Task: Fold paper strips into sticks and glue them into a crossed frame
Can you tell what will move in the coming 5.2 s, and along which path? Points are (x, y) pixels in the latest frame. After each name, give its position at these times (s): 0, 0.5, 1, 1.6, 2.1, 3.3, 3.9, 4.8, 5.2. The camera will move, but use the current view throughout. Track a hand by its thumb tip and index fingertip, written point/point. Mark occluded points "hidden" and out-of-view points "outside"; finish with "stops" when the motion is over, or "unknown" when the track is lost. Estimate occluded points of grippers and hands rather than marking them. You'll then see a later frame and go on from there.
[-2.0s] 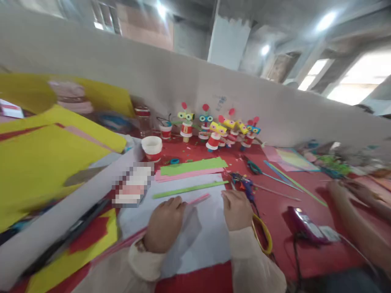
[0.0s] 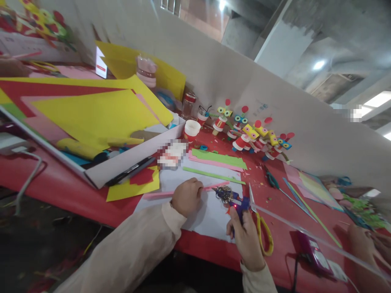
narrow pink paper strip: (186, 191) (186, 192) (187, 192) (187, 191) (187, 191) (208, 168) (218, 167) (199, 153) (204, 144)
blue hot glue gun: (236, 202) (230, 198) (239, 194) (238, 194) (239, 193) (262, 194) stops
left hand: (199, 189)/(202, 192) (199, 191)/(201, 193) (200, 189)/(201, 193) (201, 189)/(201, 194) (197, 191)/(201, 193) (207, 167)/(211, 172) (217, 165)/(217, 171) (215, 166)/(219, 169) (220, 161)/(218, 165)
right hand: (231, 208)/(228, 211) (225, 203)/(224, 205) (236, 200)/(235, 196) (235, 199)/(236, 193) (236, 199)/(235, 195) (224, 174)/(222, 171) (226, 165)/(226, 168) (221, 172)/(216, 172) (221, 169)/(217, 170)

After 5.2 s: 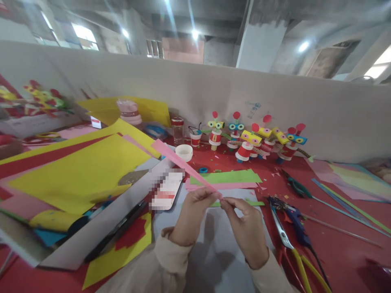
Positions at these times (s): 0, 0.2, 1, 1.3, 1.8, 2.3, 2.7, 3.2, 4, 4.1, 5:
narrow pink paper strip: (194, 173) (193, 173) (226, 199) (227, 205) (235, 203) (230, 199) (235, 193) (241, 193) (241, 194) (236, 196) (197, 237)
left hand: (218, 192)/(218, 196) (202, 182)/(200, 186) (230, 208)/(228, 217) (228, 213)/(224, 222) (211, 216)/(210, 225) (205, 203)/(204, 213) (220, 200)/(223, 195) (217, 201)/(215, 208) (223, 204)/(229, 200) (221, 203)/(227, 199) (185, 250)/(198, 236)
right hand: (223, 201)/(219, 202) (214, 208)/(211, 212) (222, 198)/(221, 210) (229, 195)/(227, 203) unknown

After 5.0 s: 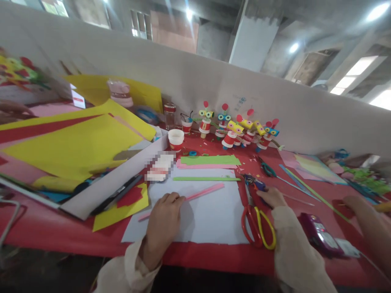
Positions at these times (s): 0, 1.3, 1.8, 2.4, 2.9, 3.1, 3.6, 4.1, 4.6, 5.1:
blue hot glue gun: (258, 186) (210, 201) (224, 194) (238, 192) (204, 200) (204, 200) (217, 196) (218, 196) (229, 190) (239, 186)
right hand: (258, 193)/(260, 194) (211, 209)/(213, 210) (225, 203)/(227, 203) (239, 203)/(241, 203) (206, 210)/(209, 211) (207, 209)/(209, 210) (218, 204)/(220, 206) (220, 204)/(221, 205) (231, 199)/(233, 197) (241, 195)/(242, 195)

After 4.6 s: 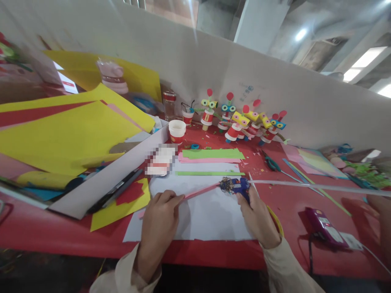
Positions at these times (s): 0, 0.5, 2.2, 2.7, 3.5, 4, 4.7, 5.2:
narrow pink paper strip: (186, 198) (186, 197) (211, 160) (217, 163) (213, 161) (208, 161) (198, 159) (182, 149)
blue hot glue gun: (238, 186) (248, 182) (260, 174) (263, 176) stops
left hand: (174, 204)/(185, 197) (175, 202)/(184, 197) (196, 164)/(201, 168) (197, 166)/(205, 168) (194, 163)/(200, 167) (192, 161)/(196, 166) (206, 157)/(206, 158) (189, 146)/(188, 148)
right hand: (239, 195)/(240, 193) (249, 190)/(250, 190) (251, 174)/(252, 176) (207, 165)/(207, 165) (221, 160)/(220, 161) (225, 159)/(227, 160) (217, 162)/(217, 161) (242, 156)/(243, 157)

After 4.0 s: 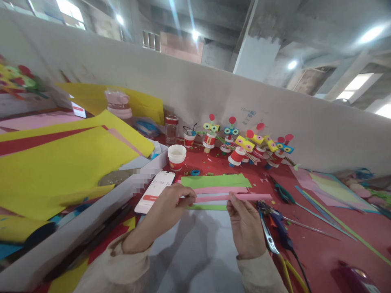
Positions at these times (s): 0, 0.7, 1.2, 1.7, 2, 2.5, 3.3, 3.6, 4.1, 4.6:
narrow pink paper strip: (211, 199) (200, 200) (183, 186) (210, 201) (200, 197) (199, 199) (230, 207) (213, 193) (217, 198) (208, 209)
left hand: (191, 199)/(196, 205) (208, 198)/(208, 197) (188, 184)/(187, 184) (210, 203)/(207, 197) (206, 199)/(203, 192) (206, 197)/(201, 194) (206, 197)/(203, 196) (194, 189)/(189, 187) (177, 186)/(178, 182) (181, 198)/(186, 192)
right hand: (232, 198)/(234, 197) (221, 204)/(222, 201) (252, 194)/(253, 194) (224, 204)/(221, 202) (216, 208)/(215, 198) (224, 201)/(221, 200) (219, 201)/(215, 200) (244, 195)/(243, 197) (270, 197)/(274, 199) (216, 232)/(208, 238)

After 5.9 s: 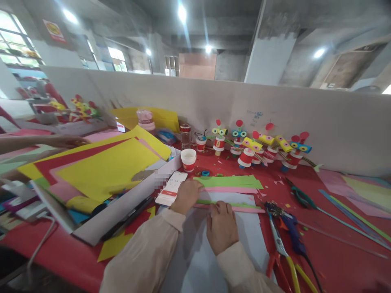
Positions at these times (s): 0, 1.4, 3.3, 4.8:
wide green paper strip: hidden (225, 178) hidden (204, 258)
right hand: (211, 215)/(209, 206) (211, 215)/(209, 208) (249, 221)/(253, 200) outside/(289, 273)

